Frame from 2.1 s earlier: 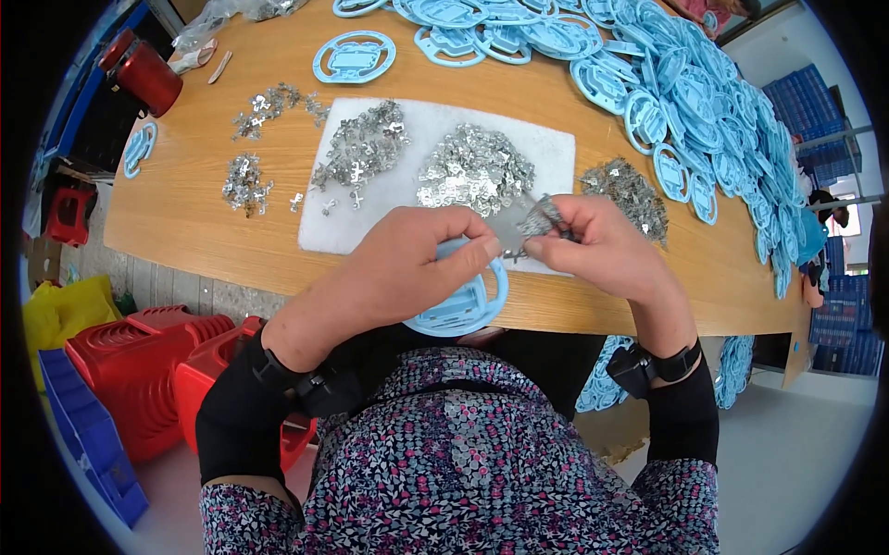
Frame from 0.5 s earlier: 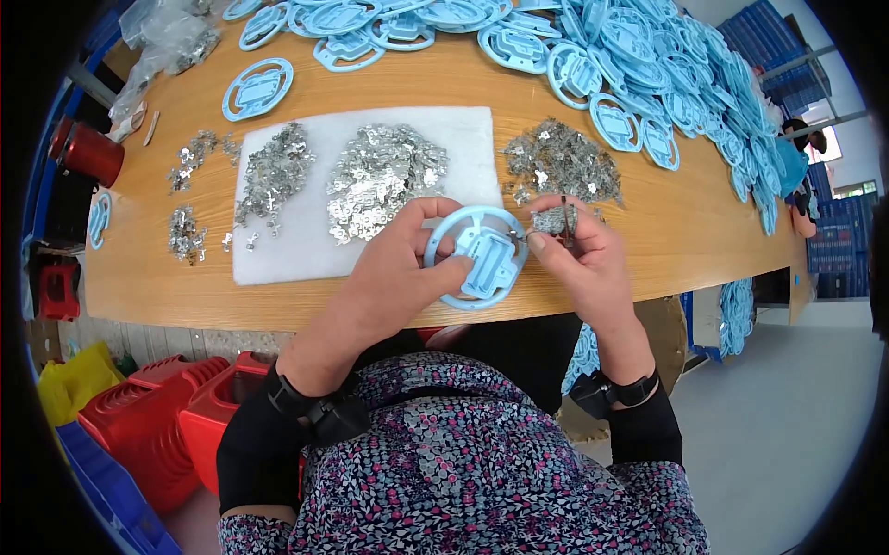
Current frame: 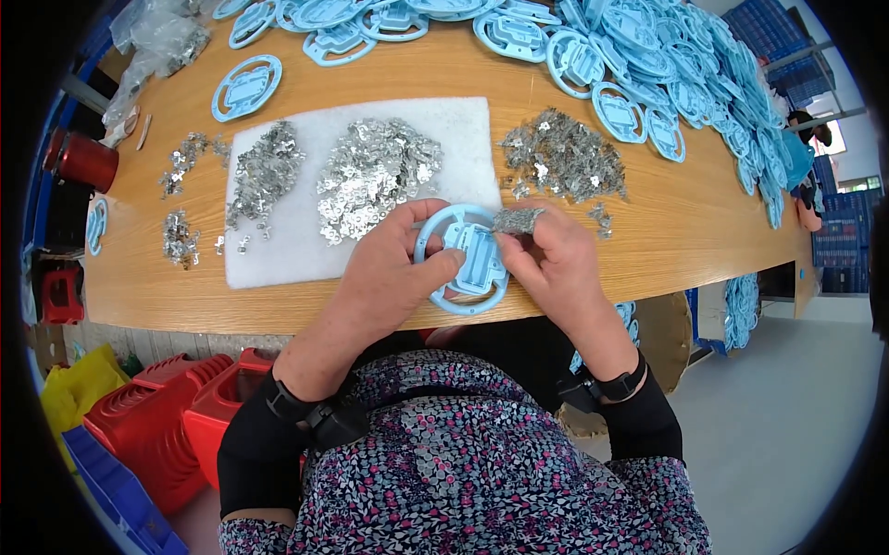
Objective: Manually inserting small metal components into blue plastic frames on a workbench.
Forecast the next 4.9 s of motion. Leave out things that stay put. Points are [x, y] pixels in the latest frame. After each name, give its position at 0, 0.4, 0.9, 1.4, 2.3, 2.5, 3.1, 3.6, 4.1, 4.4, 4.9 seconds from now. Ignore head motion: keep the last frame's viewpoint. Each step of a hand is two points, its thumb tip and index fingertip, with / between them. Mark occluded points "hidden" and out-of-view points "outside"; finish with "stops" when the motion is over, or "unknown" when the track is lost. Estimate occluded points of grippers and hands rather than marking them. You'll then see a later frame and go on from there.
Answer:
light blue round plastic frame: [464, 259] [466, 259] [467, 259] [468, 259] [486, 269] [496, 281] [441, 248] [498, 246] [477, 291] [481, 294] [495, 310]
metal tweezers: [518, 236] [508, 247] [505, 237] [504, 238] [536, 214] [534, 223] [483, 268] [564, 243] [614, 239] [622, 239] [557, 259]
left hand: [455, 257]/[445, 215] [454, 256]/[444, 215] [454, 256]/[446, 216] [461, 258]/[454, 217] [469, 265]/[470, 219] [480, 262]/[493, 209] [450, 211]/[480, 206] [468, 241]/[465, 165] [468, 265]/[486, 237] [479, 264]/[489, 258] [516, 271]/[508, 273]
right hand: [503, 240]/[516, 235] [513, 264]/[528, 261] [522, 258]/[543, 265] [529, 251]/[546, 253] [532, 233]/[533, 255] [532, 245]/[531, 260] [481, 282]/[492, 291] [539, 271]/[537, 268] [605, 243]/[617, 249] [604, 245]/[607, 247] [532, 269]/[568, 285]

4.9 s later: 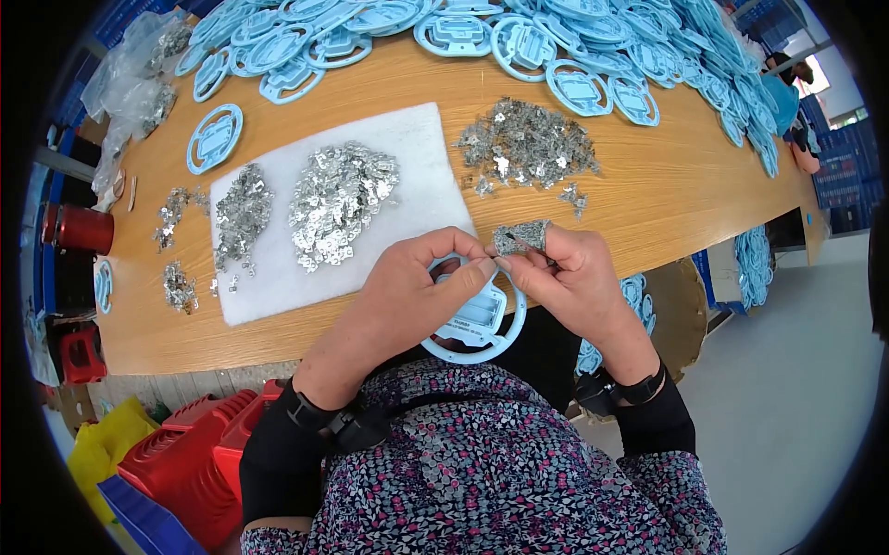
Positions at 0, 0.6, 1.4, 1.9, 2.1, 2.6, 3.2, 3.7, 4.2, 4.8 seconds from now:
light blue round plastic frame: [472, 311] [458, 300] [439, 248] [445, 258] [446, 258] [451, 259] [466, 293] [443, 341] [400, 288] [407, 292]
metal tweezers: [528, 250] [514, 230] [499, 229] [472, 243] [476, 255] [517, 207] [503, 222] [456, 201] [413, 184] [415, 183]
left hand: [486, 269]/[481, 272] [472, 259]/[464, 260] [434, 247]/[420, 203] [452, 262]/[437, 216] [453, 261]/[440, 215] [445, 261]/[438, 209] [442, 274]/[451, 216] [424, 305]/[453, 264] [392, 264]/[388, 233] [372, 257]/[397, 242]
right hand: [503, 264]/[544, 275] [503, 258]/[507, 253] [482, 234]/[509, 242] [480, 250]/[503, 255] [489, 264]/[510, 269] [501, 223]/[501, 234] [488, 245]/[477, 256] [451, 292]/[491, 275] [417, 210]/[452, 203] [418, 210]/[458, 204]

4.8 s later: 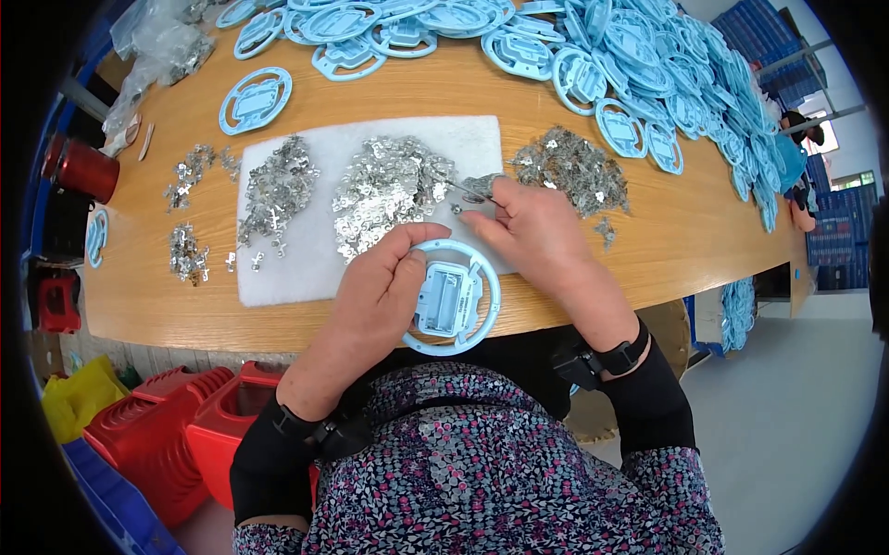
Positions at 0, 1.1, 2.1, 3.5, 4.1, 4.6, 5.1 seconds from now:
light blue round plastic frame: [449, 297] [462, 285] [463, 289] [463, 287] [471, 279] [474, 286] [468, 286]
metal tweezers: [469, 191] [486, 241] [466, 240] hidden hidden [546, 233] [530, 238]
left hand: [420, 257]/[443, 246] [437, 235]/[457, 220] [440, 237]/[455, 217] [438, 231]/[453, 221] [442, 231]/[469, 220] [460, 251]/[482, 228] [481, 249]/[512, 251]
right hand: [468, 218]/[507, 220] [492, 256]/[527, 250] [474, 257]/[503, 249] [517, 292]/[520, 286] [520, 252]/[541, 256] [536, 255]/[514, 260] [496, 270]/[512, 260]

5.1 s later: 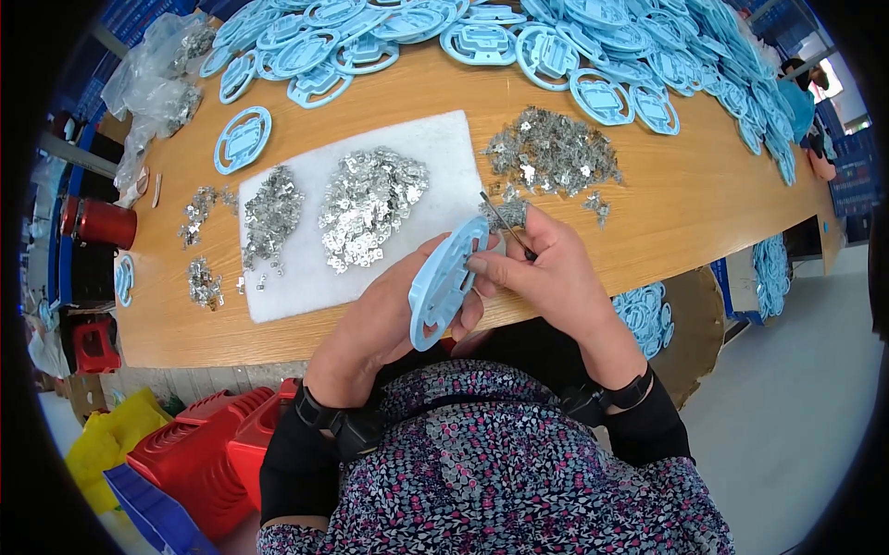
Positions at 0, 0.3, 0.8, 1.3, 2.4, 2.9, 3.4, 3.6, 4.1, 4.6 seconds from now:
light blue round plastic frame: [447, 283] [429, 274] [446, 269] [477, 282] hidden hidden hidden hidden hidden hidden
light blue round plastic frame: [243, 140] [243, 140] [243, 140] [243, 140] [256, 115] [500, 242] [343, 337] [339, 367] [338, 368] [337, 325]
metal tweezers: [506, 226] [520, 228] [513, 222] [520, 227] [685, 260] [558, 243] [363, 228] [288, 264] [282, 265] [365, 234]
left hand: [450, 244]/[491, 242] [430, 244]/[492, 238] [417, 230]/[468, 225] [497, 264]/[478, 225] [284, 110]/[262, 80] [474, 300]/[465, 145] [313, 303]/[336, 274] [314, 327]/[338, 307] [314, 320]/[338, 309] [320, 270]/[336, 261]
right hand: [473, 263]/[492, 251] [489, 245]/[489, 232] [501, 246]/[488, 259] [518, 251]/[507, 266] [676, 270]/[659, 261] [524, 219]/[495, 222] [362, 236]/[372, 226] [304, 264]/[306, 252] [298, 264]/[306, 253] [344, 263]/[379, 245]

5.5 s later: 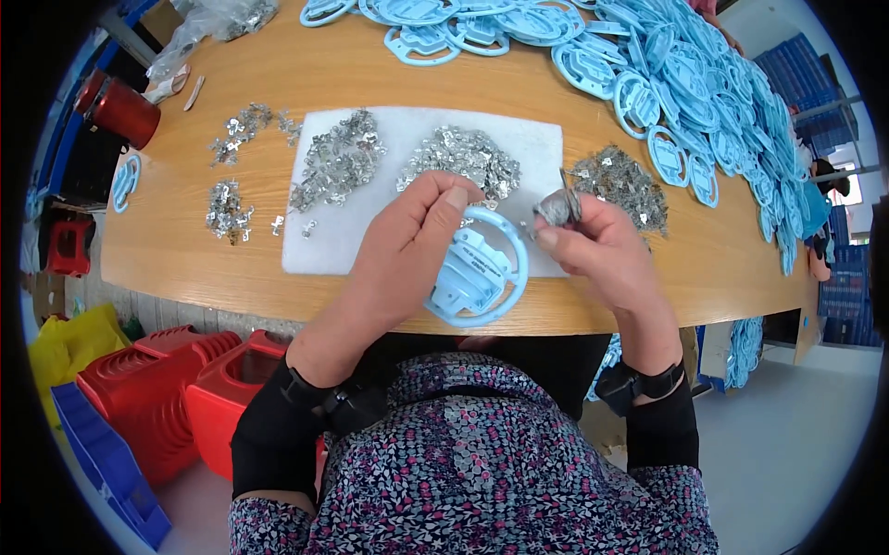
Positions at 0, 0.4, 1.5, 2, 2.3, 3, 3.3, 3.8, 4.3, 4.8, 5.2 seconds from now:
light blue round plastic frame: [474, 268] [484, 256] [525, 274] [522, 275] [524, 277] [529, 276] [544, 287] [509, 245] [519, 243] [442, 244] [479, 295]
metal tweezers: [568, 194] [576, 229] [599, 259] [584, 259] [561, 257] [593, 259] [604, 255] [585, 279] [598, 264] [607, 252] [590, 221]
left hand: [468, 200]/[477, 204] [454, 194]/[476, 192] [529, 260]/[523, 230] [528, 258]/[516, 233] [531, 260]/[517, 237] [533, 258]/[522, 234] [546, 268]/[546, 232] [531, 225]/[547, 225] [546, 235]/[567, 224] [431, 199]/[483, 200] [451, 268]/[478, 234]
right hand: [534, 234]/[529, 231] [541, 244]/[530, 243] [570, 273]/[573, 254] [564, 271]/[582, 269] [567, 274]/[589, 278] [581, 281]/[597, 286] [584, 270]/[575, 289] [574, 280]/[556, 261] [574, 304]/[561, 296] [597, 250]/[610, 258] [587, 224]/[607, 230]

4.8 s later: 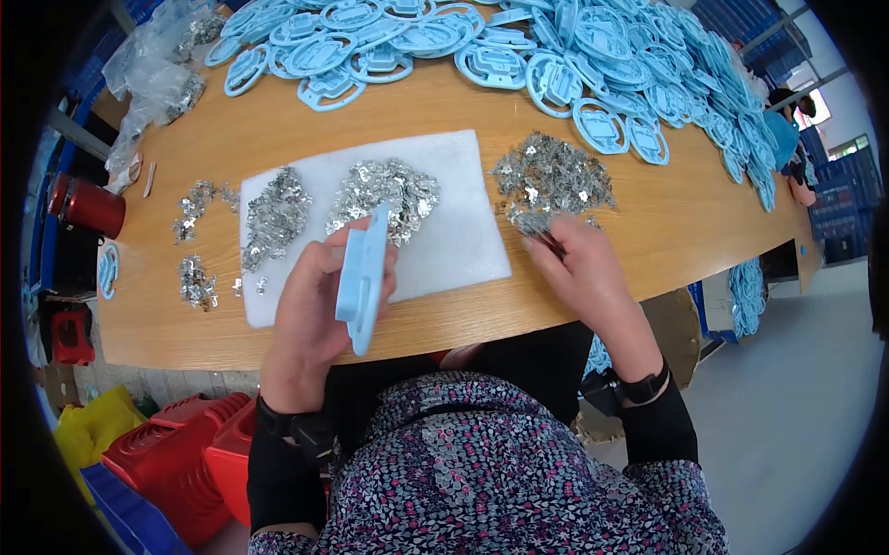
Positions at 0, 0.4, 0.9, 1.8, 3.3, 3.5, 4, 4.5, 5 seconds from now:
light blue round plastic frame: [364, 277] [416, 315] [432, 324] [438, 319] [440, 323] [442, 322] [444, 320] [443, 287] [455, 288]
metal tweezers: [546, 241] [523, 215] [507, 212] [525, 221] [463, 205] [476, 197] [473, 271] [533, 256] [539, 276]
left hand: [341, 240]/[396, 226] [382, 297]/[404, 258] [418, 308]/[429, 278] [423, 306]/[433, 275] [419, 286]/[441, 272] [419, 286]/[442, 271] [420, 274]/[441, 265] [395, 260]/[417, 237] [439, 268]/[437, 231]
right hand: [534, 242]/[551, 246] [520, 218]/[542, 219] [513, 220]/[534, 218] [502, 226]/[528, 225] [450, 228]/[481, 224] [459, 224]/[487, 225] [460, 295]/[496, 286] [498, 288]/[492, 271] [509, 311]/[495, 292]

